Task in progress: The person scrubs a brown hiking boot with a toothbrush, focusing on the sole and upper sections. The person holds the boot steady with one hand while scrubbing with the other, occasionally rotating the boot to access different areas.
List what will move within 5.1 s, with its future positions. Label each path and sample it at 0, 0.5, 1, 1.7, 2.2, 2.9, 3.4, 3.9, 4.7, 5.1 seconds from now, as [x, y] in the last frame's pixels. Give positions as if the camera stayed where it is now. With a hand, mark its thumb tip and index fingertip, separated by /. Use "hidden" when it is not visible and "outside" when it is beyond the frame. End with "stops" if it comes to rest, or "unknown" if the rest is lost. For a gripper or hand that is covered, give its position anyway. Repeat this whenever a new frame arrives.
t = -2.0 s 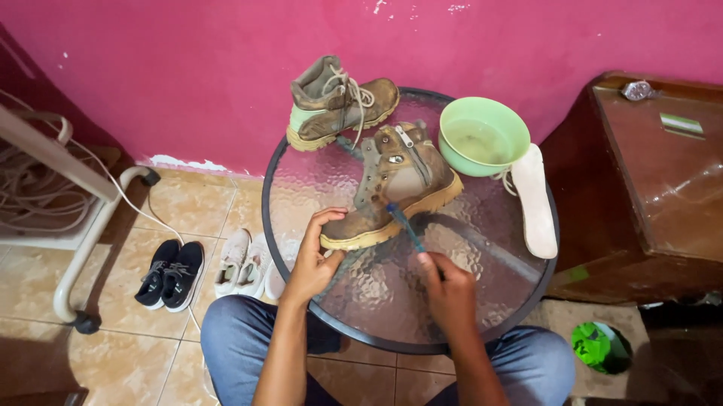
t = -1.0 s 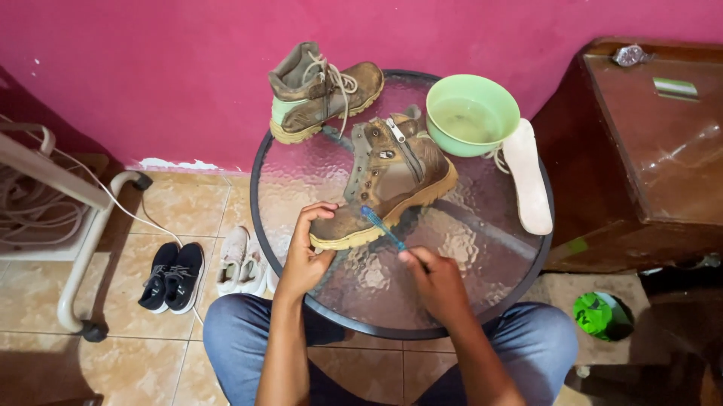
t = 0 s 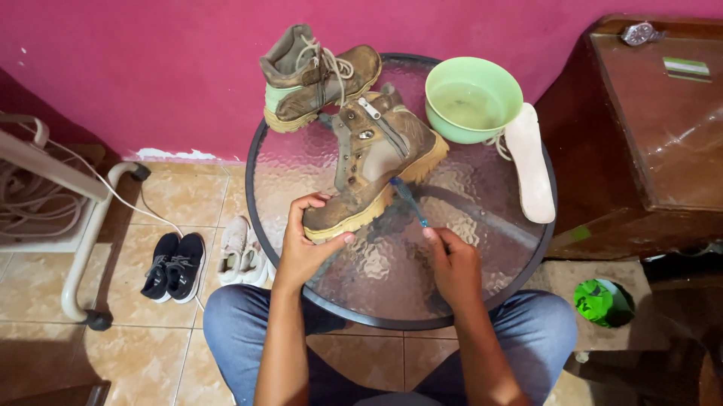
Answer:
brown unlaced hiking boot with side zipper: [377, 169] [376, 167] [371, 163] [358, 149] [361, 151] [355, 150] [355, 152] [359, 152] stops
blue toothbrush: [415, 208] [394, 224] [384, 228] [391, 183] [375, 197] [378, 189] [360, 192] [351, 208] [366, 195] [385, 179]
left hand: [355, 236]/[321, 206] [353, 235]/[320, 202] [351, 230]/[321, 201] [338, 215]/[313, 177] [341, 217]/[319, 181] [337, 215]/[315, 177] [339, 217]/[315, 179] [340, 219]/[322, 184] [341, 219]/[324, 184] [338, 216]/[319, 180]
right hand: [430, 234]/[424, 237] [414, 249]/[412, 252] [402, 249]/[400, 255] [411, 184]/[416, 184] [392, 195]/[400, 193] [396, 195]/[405, 191] [381, 199]/[389, 197] [370, 209]/[378, 209] [388, 199]/[396, 200] [408, 185]/[411, 191]

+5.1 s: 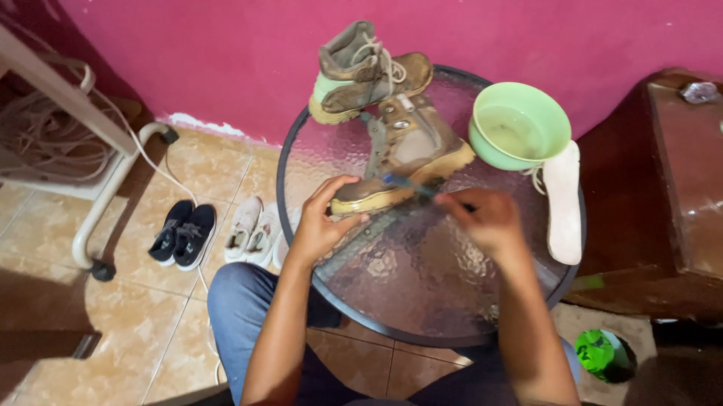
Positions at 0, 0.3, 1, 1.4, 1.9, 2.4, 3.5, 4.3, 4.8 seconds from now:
blue toothbrush: [419, 188] [448, 176] [432, 176] [437, 171] [470, 158] [456, 164] [476, 155] [465, 158] [440, 170]
left hand: [367, 217]/[357, 178] [365, 215]/[352, 175] [357, 206]/[334, 159] [358, 206]/[336, 162] stops
right hand: [442, 199]/[443, 206] [468, 191]/[468, 200] [443, 193]/[450, 205] [447, 189]/[455, 201] [477, 177]/[484, 195] [462, 182]/[471, 200] [481, 172]/[483, 196] [472, 175]/[477, 196] [452, 189]/[457, 203]

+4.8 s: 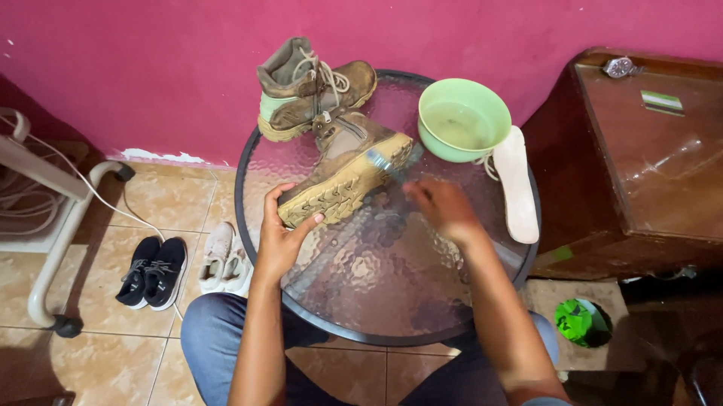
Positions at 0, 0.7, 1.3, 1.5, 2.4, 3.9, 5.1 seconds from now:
brown unlaced hiking boot with side zipper: [347, 169] [348, 169] [349, 170] [347, 170] [357, 166] [362, 167] [353, 152]
blue toothbrush: [394, 173] [373, 183] [390, 168] [398, 162] [411, 162] [431, 145] [390, 169]
left hand: [318, 219]/[287, 182] [320, 219]/[289, 181] [323, 222]/[298, 188] [321, 223]/[297, 187] [325, 222]/[309, 192] [321, 223]/[313, 203] [314, 195]/[265, 159]
right hand: [407, 189]/[415, 202] [389, 198]/[398, 211] [399, 186]/[412, 197] [410, 183]/[419, 196] [419, 180]/[427, 193] [440, 166]/[444, 185] [403, 183]/[404, 186]

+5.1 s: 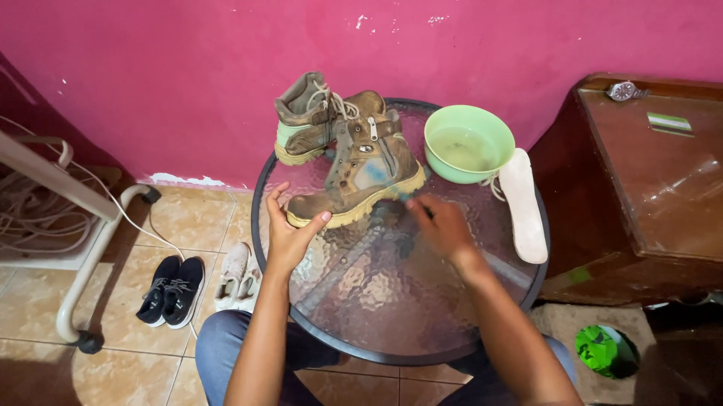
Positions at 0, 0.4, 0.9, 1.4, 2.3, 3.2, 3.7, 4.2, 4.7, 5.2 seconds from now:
blue toothbrush: [396, 192] [377, 202] [396, 185] [385, 207] [370, 209] [397, 187] [373, 212] [409, 206] [406, 209] [384, 205]
left hand: [325, 216]/[280, 183] [327, 219]/[295, 188] [334, 225]/[305, 191] [340, 229]/[314, 195] [341, 224]/[300, 189] [330, 214]/[295, 188] [326, 215]/[294, 188] [312, 220]/[281, 186] [320, 222]/[294, 189] [321, 224]/[297, 191]
right hand: [409, 205]/[411, 208] [397, 219]/[399, 222] [408, 207]/[411, 214] [402, 220]/[408, 228] [386, 226]/[392, 233] [410, 205]/[418, 216] [391, 221]/[395, 228] [434, 211]/[443, 196] [429, 212]/[448, 206] [403, 203]/[424, 192]

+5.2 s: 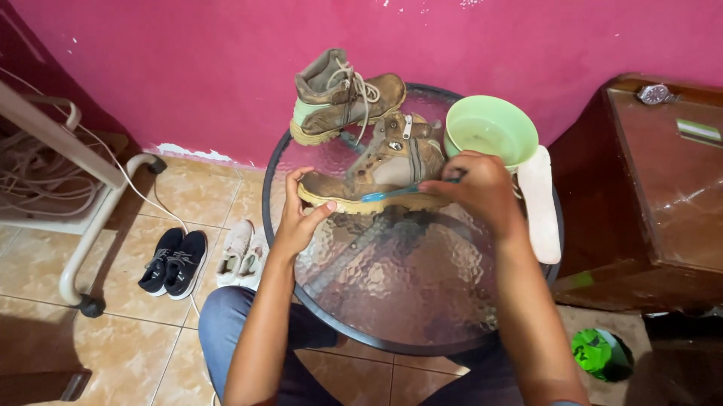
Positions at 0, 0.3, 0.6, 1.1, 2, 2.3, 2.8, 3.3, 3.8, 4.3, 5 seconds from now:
blue toothbrush: [401, 192] [424, 192] [394, 194] [410, 193] [440, 186] [451, 185] [459, 182] [443, 191] [413, 191] [404, 196] [363, 205]
left hand: [335, 206]/[312, 170] [335, 205]/[312, 170] [336, 205]/[312, 168] [336, 206]/[311, 170] [335, 201]/[310, 168] [336, 202]/[312, 168] [337, 201]/[313, 168] [338, 201]/[313, 169] [340, 204]/[312, 169] [354, 215]/[320, 172] [359, 217]/[321, 172]
right hand: [421, 190]/[443, 181] [445, 190]/[464, 183] [419, 195]/[441, 187] [434, 193]/[454, 186] [465, 185]/[474, 179] [470, 192]/[477, 185] [476, 188]/[485, 189] [466, 195]/[473, 192] [433, 192]/[445, 191] [427, 202]/[443, 200] [385, 208]/[404, 204]

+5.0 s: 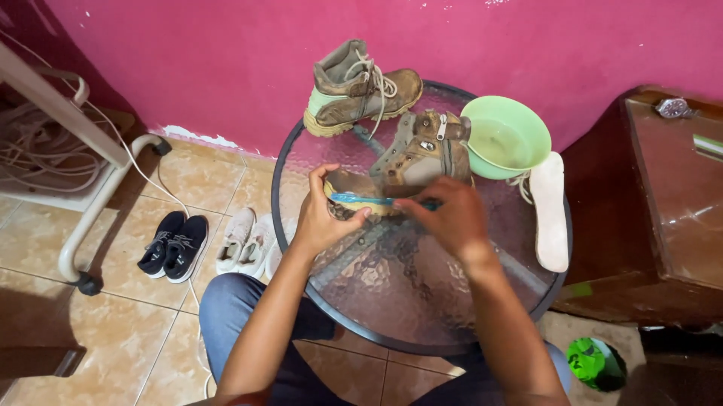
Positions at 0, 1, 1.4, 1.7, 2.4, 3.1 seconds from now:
blue toothbrush: [374, 201] [382, 195] [406, 197] [405, 197] [379, 192] [417, 200]
right hand: [396, 206]/[415, 204] [404, 205]/[419, 208] [430, 206]/[442, 214] [424, 207]/[435, 218] [397, 201]/[407, 209] [439, 210]/[449, 217]

